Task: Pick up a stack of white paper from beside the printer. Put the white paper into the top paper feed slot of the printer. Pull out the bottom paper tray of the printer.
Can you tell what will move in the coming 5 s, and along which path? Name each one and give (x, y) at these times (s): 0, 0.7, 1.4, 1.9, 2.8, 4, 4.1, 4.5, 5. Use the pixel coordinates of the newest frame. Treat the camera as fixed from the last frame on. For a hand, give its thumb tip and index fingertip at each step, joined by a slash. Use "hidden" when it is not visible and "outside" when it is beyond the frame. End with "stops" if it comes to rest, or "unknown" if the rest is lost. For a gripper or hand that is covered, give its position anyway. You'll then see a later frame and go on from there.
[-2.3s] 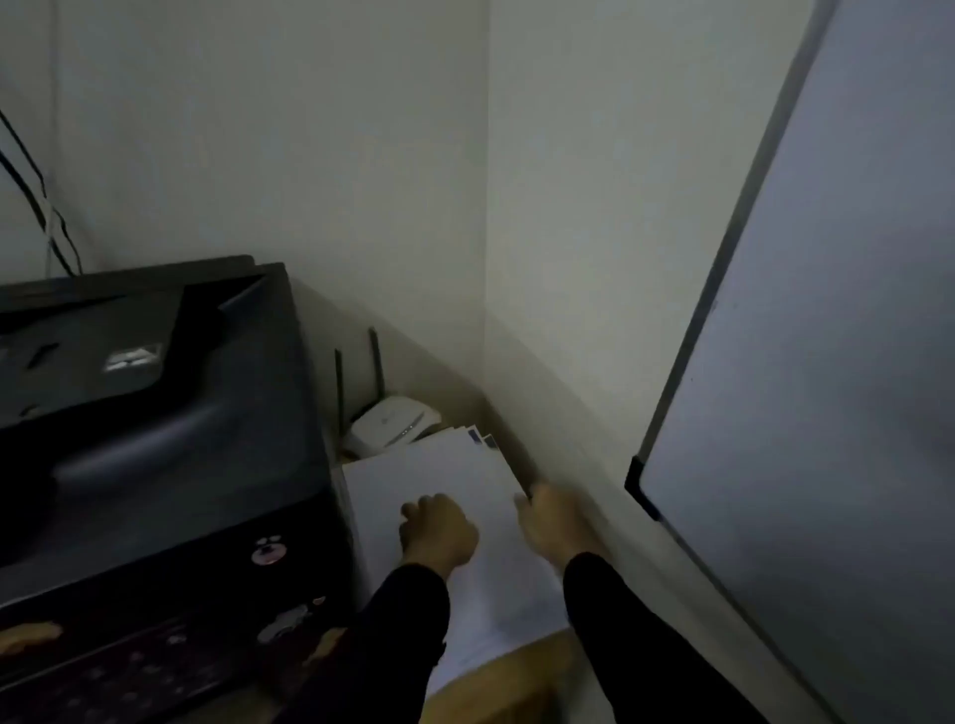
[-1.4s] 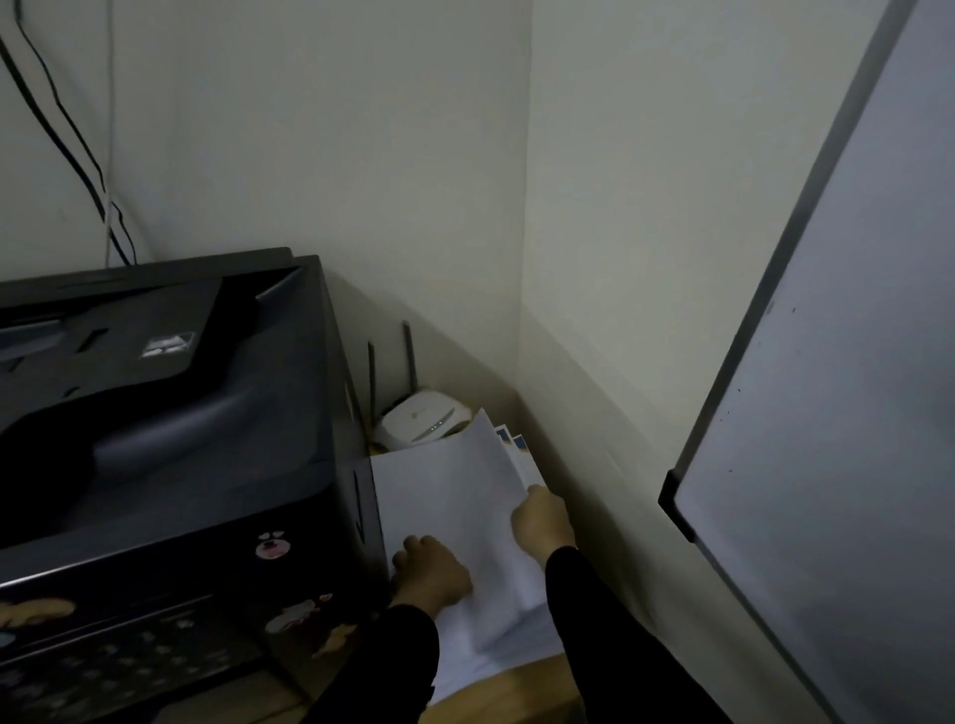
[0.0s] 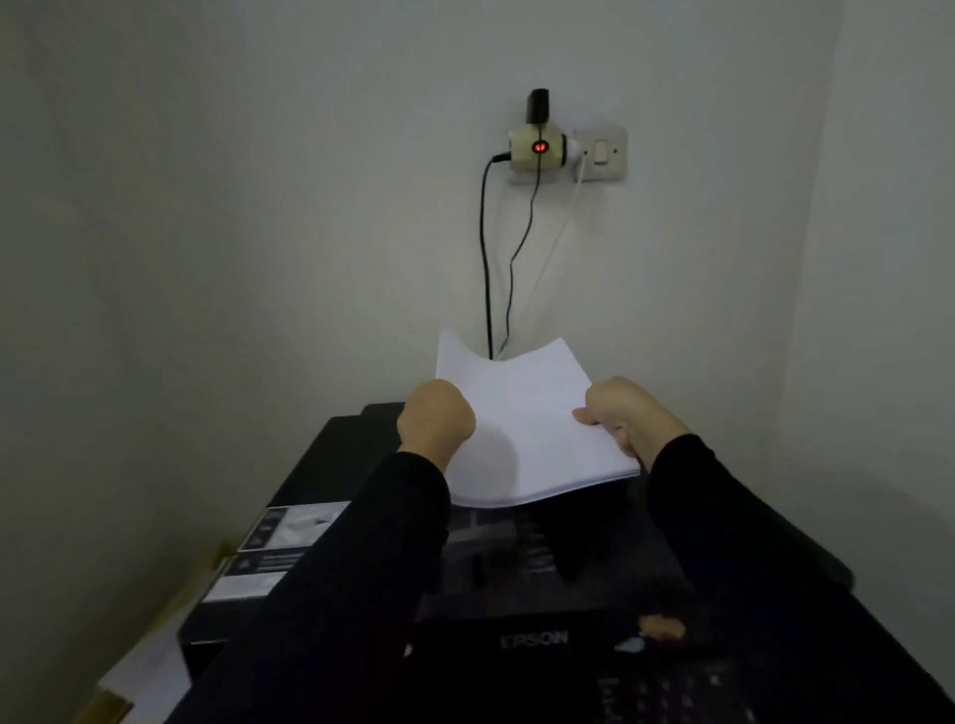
thick stack of white paper: (525, 425) (389, 341) (381, 338) (385, 338) (369, 467) stops
left hand: (453, 411)/(451, 429) (339, 377)/(316, 364) (325, 396)/(316, 386) (316, 409)/(316, 401) (296, 468)/(293, 469) outside/(478, 722) outside outside outside
right hand: (582, 411)/(585, 413) (439, 372)/(446, 370) (434, 377)/(456, 359) (444, 397)/(454, 378) (427, 454)/(429, 458) outside/(633, 701) outside outside outside

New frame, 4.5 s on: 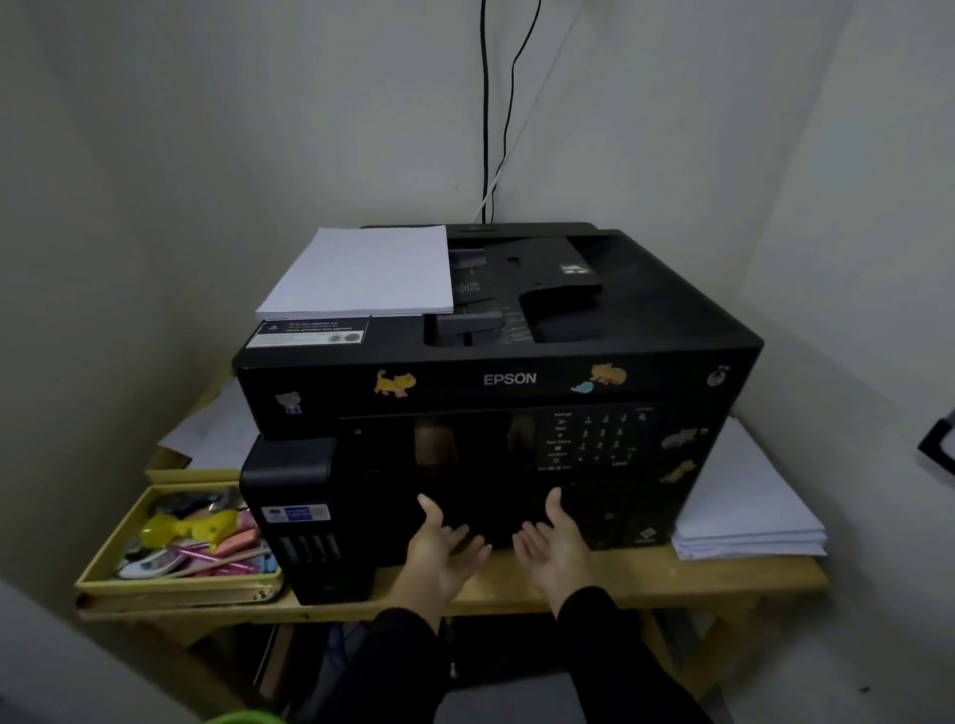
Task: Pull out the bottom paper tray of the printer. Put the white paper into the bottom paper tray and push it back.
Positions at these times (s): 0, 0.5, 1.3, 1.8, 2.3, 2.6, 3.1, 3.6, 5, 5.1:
black printer paper tray: (500, 511) (494, 502) (505, 545) (511, 561) (515, 653) (526, 691) (525, 693) (519, 665) stops
left hand: (432, 491)/(454, 528) (427, 485)/(466, 518) (486, 508)/(431, 525) (487, 553)/(441, 537) (492, 687)/(441, 670) outside outside (501, 579)/(434, 530) (322, 268)/(321, 287) (327, 275)/(315, 287)
right hand: (546, 487)/(533, 522) (548, 485)/(527, 501) (523, 518)/(551, 515) (534, 558)/(555, 597) (554, 693)/outside outside outside (565, 567)/(576, 553) (425, 252)/(433, 255) (427, 243)/(429, 249)

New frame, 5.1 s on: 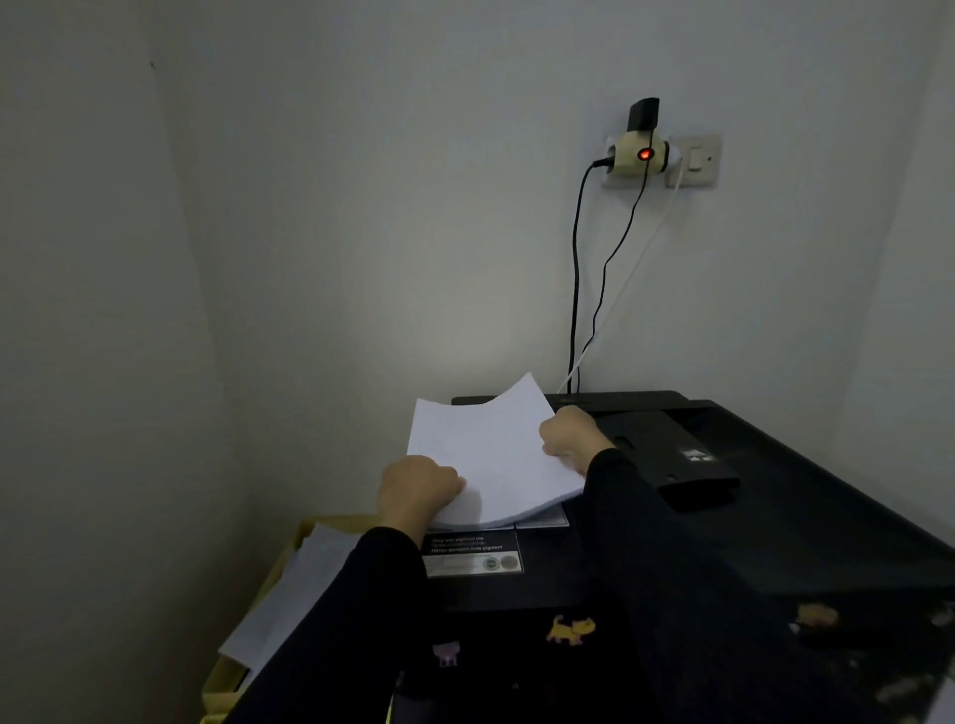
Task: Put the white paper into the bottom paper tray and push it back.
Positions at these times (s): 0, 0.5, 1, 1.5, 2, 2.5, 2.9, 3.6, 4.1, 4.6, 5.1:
thick stack of white paper: (492, 455) (504, 399) (502, 358) (498, 358) (543, 384) (737, 586) outside outside outside outside outside
left hand: (450, 470)/(431, 479) (444, 440)/(442, 442) (444, 436)/(429, 410) (438, 425)/(417, 412) unknown
right hand: (553, 436)/(549, 439) (583, 414)/(576, 412) (565, 420)/(577, 397) (560, 422)/(567, 405) (627, 415)/(616, 425) (866, 651)/(841, 641) outside outside outside outside outside

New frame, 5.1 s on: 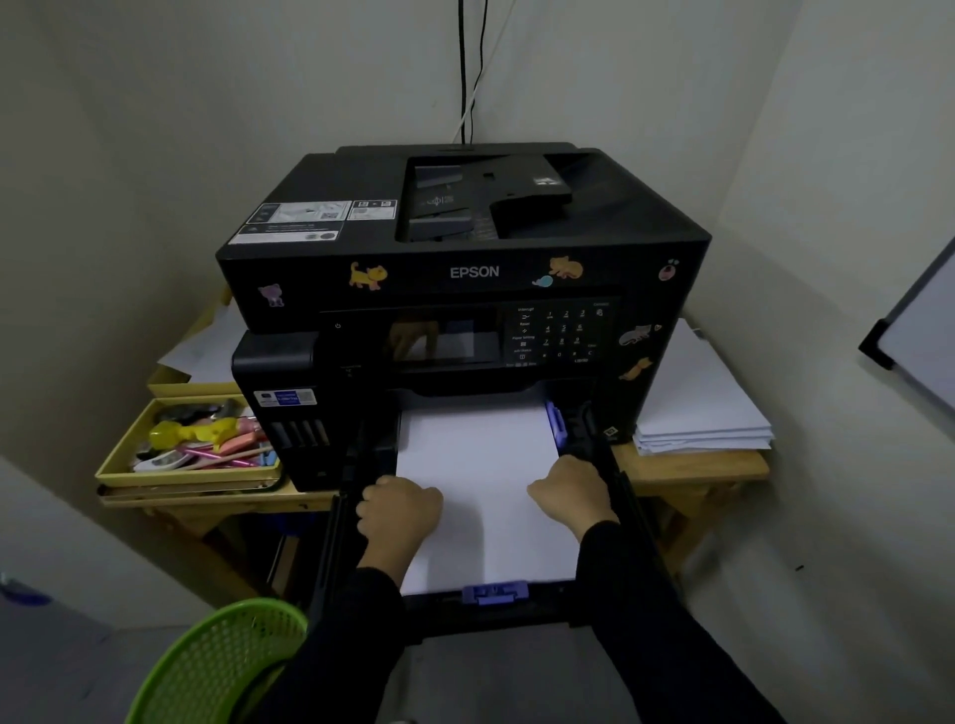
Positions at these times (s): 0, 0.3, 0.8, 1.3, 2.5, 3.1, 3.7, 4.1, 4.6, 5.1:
thick stack of white paper: (482, 493) (481, 492) (483, 490) (482, 491) (483, 492) (482, 492) (482, 490) (473, 451) (472, 420) (471, 416)
black printer paper tray: (485, 525) (485, 525) (485, 525) (485, 525) (485, 525) (487, 525) (488, 526) (478, 479) (480, 448) (477, 440)
left hand: (422, 497)/(378, 485) (441, 591)/(407, 475) (441, 591)/(420, 471) (452, 587)/(419, 468) (425, 523)/(401, 504) (488, 596)/(464, 508) (467, 603)/(469, 515) (458, 529)/(459, 458) (471, 470)/(422, 409) (429, 417)/(385, 460)
right hand: (541, 487)/(549, 496) (542, 585)/(541, 465) (545, 575)/(535, 462) (534, 579)/(535, 476) (542, 518)/(558, 483) (532, 574)/(517, 496) (542, 594)/(522, 509) (527, 523)/(509, 457) (515, 480)/(527, 413) (550, 417)/(594, 449)

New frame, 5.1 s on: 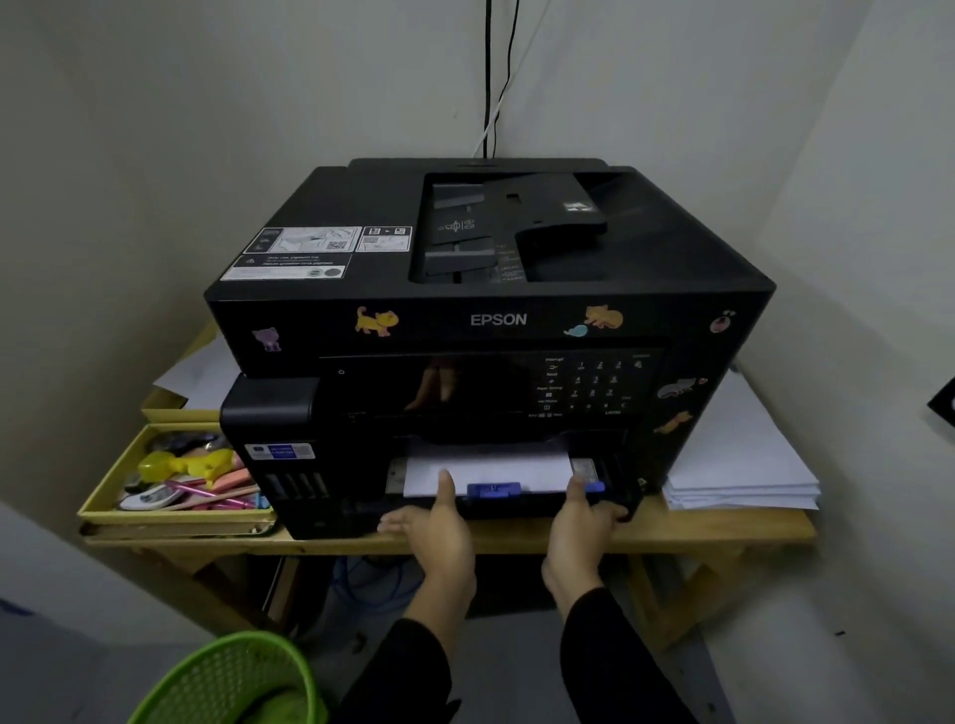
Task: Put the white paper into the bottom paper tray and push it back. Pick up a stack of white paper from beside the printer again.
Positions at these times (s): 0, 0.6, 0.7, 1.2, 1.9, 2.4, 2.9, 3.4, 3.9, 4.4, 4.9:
thin stack of white paper: (737, 440) (737, 440) (737, 440) (737, 440) (737, 440) (737, 440) (718, 408) (725, 407) (792, 297) (688, 173) (434, 92)
black printer paper tray: (492, 497) (498, 455) stops
left hand: (440, 471)/(389, 513) (427, 421)/(405, 465) (429, 420)/(399, 463) (445, 431)/(384, 462) (656, 499)/(643, 490) (713, 469)/(698, 459) (706, 470)/(679, 467) (711, 456)/(706, 467) (786, 294)/(757, 270) (618, 156)/(604, 163) (356, 122)/(352, 111)
right hand: (575, 474)/(623, 509) (567, 419)/(576, 443) (573, 419)/(573, 433) (577, 421)/(596, 454) (719, 464)/(748, 474) (782, 444)/(802, 454) (759, 425)/(765, 432) (778, 404)/(772, 412) (814, 361)/(804, 368) (750, 195)/(752, 206) (514, 123)/(514, 126)

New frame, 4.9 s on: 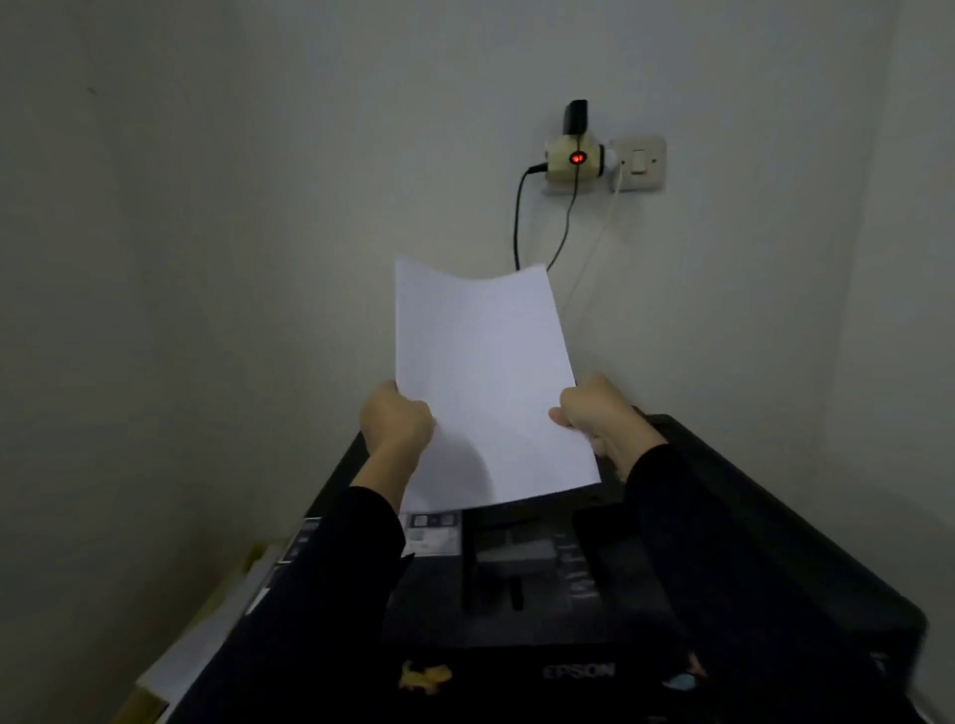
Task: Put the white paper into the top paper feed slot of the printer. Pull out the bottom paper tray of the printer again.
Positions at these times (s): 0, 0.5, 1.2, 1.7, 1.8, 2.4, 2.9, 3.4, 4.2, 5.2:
thin stack of white paper: (485, 388) (399, 355) (403, 356) (389, 352) (387, 375) (386, 490) (399, 498) stops
left hand: (410, 414)/(406, 402) (352, 418)/(335, 405) (337, 434)/(334, 435) (315, 421)/(306, 401) (309, 418)/(304, 402) (308, 505)/(299, 492) (383, 458)/(346, 422) outside outside outside
right hand: (562, 410)/(560, 408) (454, 411)/(459, 408) (475, 437)/(462, 430) (476, 417)/(469, 409) (478, 419)/(464, 421) (465, 487)/(463, 486) (502, 463)/(517, 430) outside/(681, 705) outside outside

